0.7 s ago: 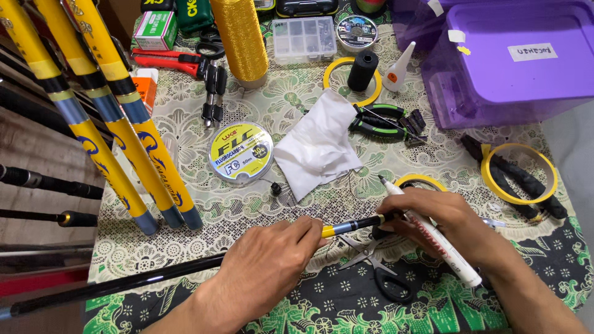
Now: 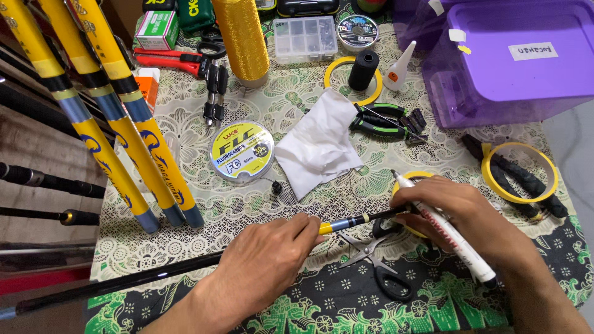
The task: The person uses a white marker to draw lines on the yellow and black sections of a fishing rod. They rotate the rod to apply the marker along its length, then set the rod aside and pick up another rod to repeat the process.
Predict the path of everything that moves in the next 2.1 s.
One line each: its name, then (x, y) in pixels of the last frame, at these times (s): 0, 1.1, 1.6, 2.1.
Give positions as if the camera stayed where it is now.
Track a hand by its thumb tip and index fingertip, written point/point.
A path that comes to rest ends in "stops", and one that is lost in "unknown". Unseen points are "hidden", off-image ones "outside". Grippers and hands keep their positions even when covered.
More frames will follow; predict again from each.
yellow and black fishing rod: (215, 259) (229, 260) (226, 261) (223, 259)
white marker: (445, 228) (437, 234) (416, 229) (436, 215)
right hand: (398, 223)/(392, 207) (405, 225)/(389, 211) (375, 226)/(378, 203) (392, 220)/(396, 189)

